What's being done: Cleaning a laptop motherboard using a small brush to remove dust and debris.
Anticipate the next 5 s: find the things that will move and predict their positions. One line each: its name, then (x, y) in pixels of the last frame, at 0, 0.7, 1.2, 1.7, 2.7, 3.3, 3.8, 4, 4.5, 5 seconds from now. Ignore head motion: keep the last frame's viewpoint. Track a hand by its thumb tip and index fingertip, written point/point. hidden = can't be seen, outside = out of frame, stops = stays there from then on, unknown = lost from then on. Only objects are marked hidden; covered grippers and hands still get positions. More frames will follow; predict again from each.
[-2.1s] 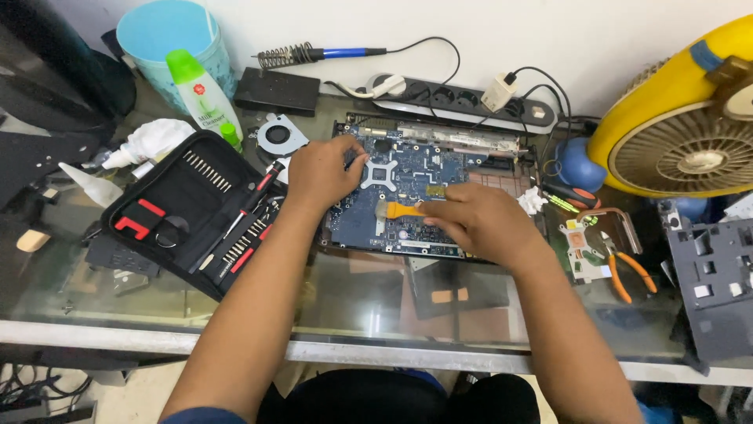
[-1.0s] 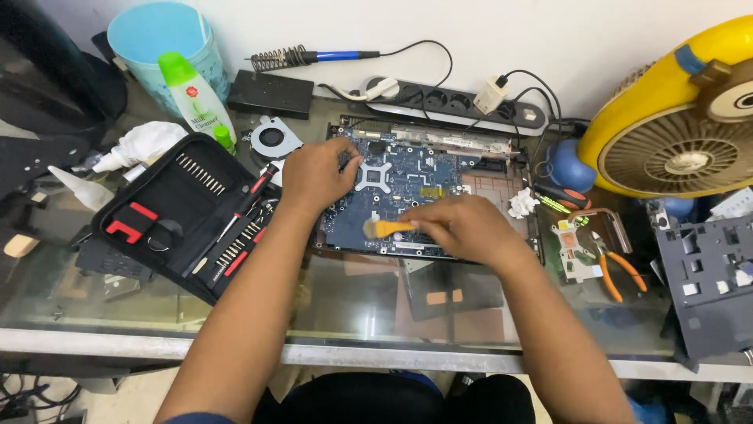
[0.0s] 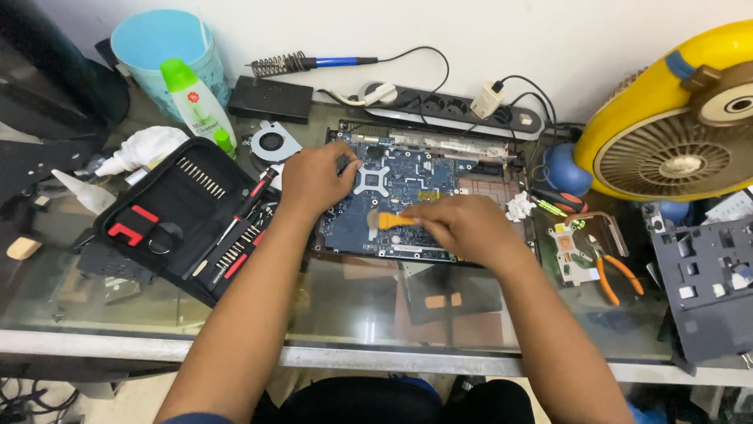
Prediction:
small orange-handled brush: (406, 220) (393, 236) (410, 221) (395, 235) (400, 216) (376, 216) (362, 227) (365, 213) (372, 230) (359, 256)
right hand: (420, 222)/(403, 217) (408, 234)/(390, 231) (425, 219)/(411, 215) (408, 232)/(393, 230) (417, 217)/(397, 212) (406, 224)/(389, 213) (391, 233)/(380, 231) (397, 226)/(384, 216) (397, 238)/(385, 237) (367, 272)/(355, 260)

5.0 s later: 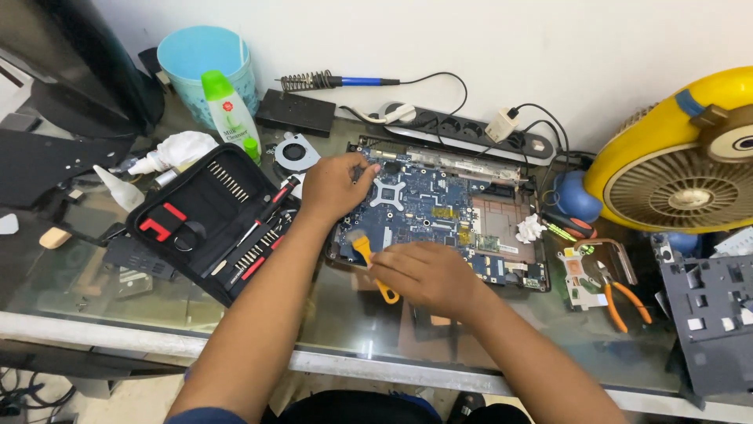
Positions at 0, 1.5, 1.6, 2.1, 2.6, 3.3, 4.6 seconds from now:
small orange-handled brush: (374, 266) (382, 269) (382, 264) (385, 260) (412, 244) (397, 260) (403, 290)
right hand: (381, 282)/(370, 270) (379, 283)/(377, 272) (378, 281)/(376, 267) (380, 278)/(378, 267) (405, 244)/(405, 238) (397, 265)/(394, 258) (385, 301)/(399, 283)

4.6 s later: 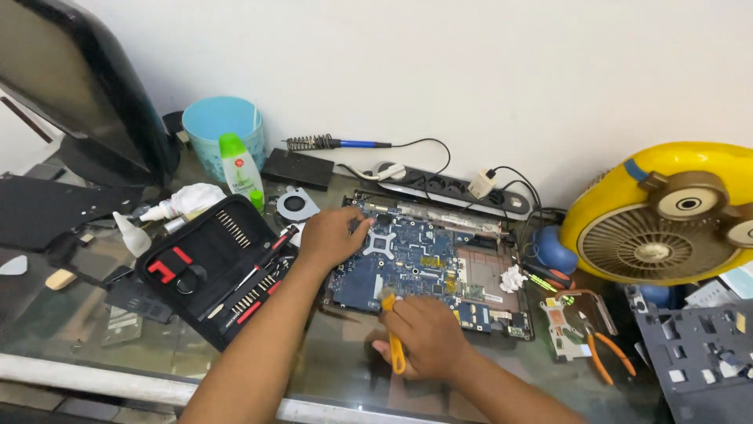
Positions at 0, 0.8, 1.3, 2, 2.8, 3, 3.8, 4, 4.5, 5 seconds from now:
small orange-handled brush: (393, 333) (403, 318) (393, 311) (379, 311) (392, 304) (392, 304) (396, 295) (385, 310) (398, 312) (400, 302)
right hand: (376, 343)/(389, 328) (400, 325)/(396, 321) (381, 332)/(394, 316) (378, 332)/(382, 321) (396, 319)/(397, 316) (390, 318)/(398, 320) (398, 306)/(401, 307) (390, 323)/(392, 323) (400, 326)/(401, 323) (404, 316)/(402, 311)

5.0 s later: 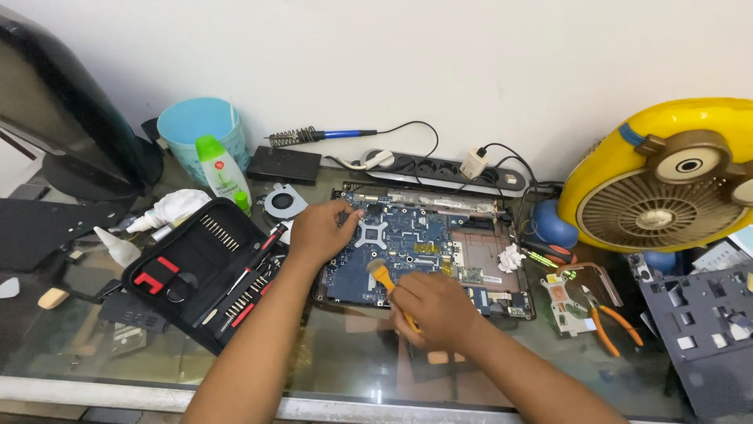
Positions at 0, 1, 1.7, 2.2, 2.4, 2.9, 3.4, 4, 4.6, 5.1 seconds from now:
small orange-handled brush: (393, 293) (385, 301) (388, 277) (391, 295) (403, 284) (394, 307) (400, 294) (408, 290) (406, 290) (395, 307)
right hand: (397, 307)/(395, 302) (388, 316)/(391, 313) (391, 295)/(397, 295) (393, 310)/(392, 305) (403, 295)/(405, 295) (393, 318)/(399, 321) (400, 309)/(401, 307) (402, 302)/(407, 299) (406, 300)/(410, 301) (399, 318)/(400, 320)

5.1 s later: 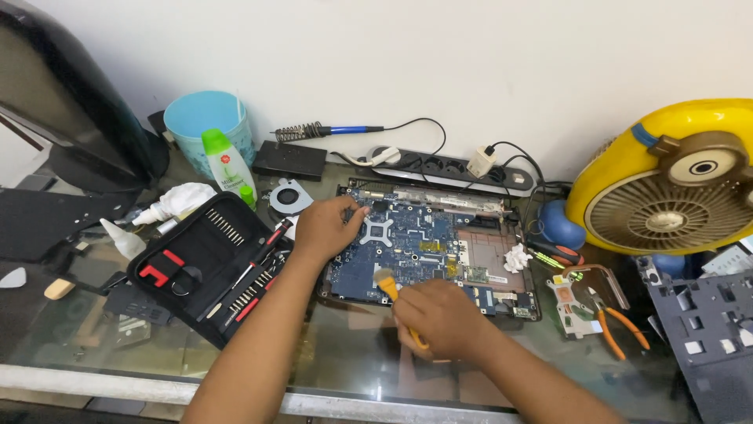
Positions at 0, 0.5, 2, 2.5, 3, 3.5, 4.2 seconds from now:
small orange-handled brush: (400, 306) (408, 302) (421, 283) (457, 250) (458, 247) (463, 252) (455, 248)
right hand: (403, 318)/(405, 319) (399, 313)/(413, 316) (407, 292)/(419, 289) (453, 230)/(461, 254) (455, 228)/(460, 252) (459, 249)/(465, 253) (449, 244)/(447, 247)

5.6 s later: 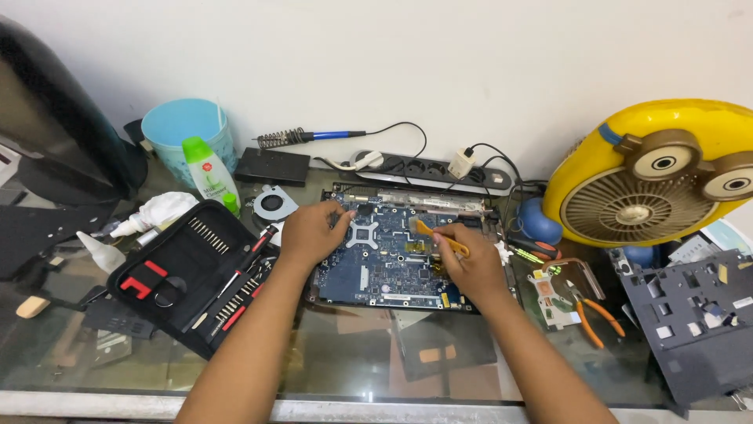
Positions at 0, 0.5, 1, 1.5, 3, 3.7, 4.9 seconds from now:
small orange-handled brush: (440, 238) (436, 245) (429, 250) (430, 252) (424, 257) (425, 254) (439, 246)
right hand: (440, 238)/(435, 233) (432, 247)/(433, 239) (427, 251)/(433, 250) (427, 256)/(431, 255) (423, 263)/(429, 266) (424, 259)/(431, 260) (438, 248)/(443, 248)

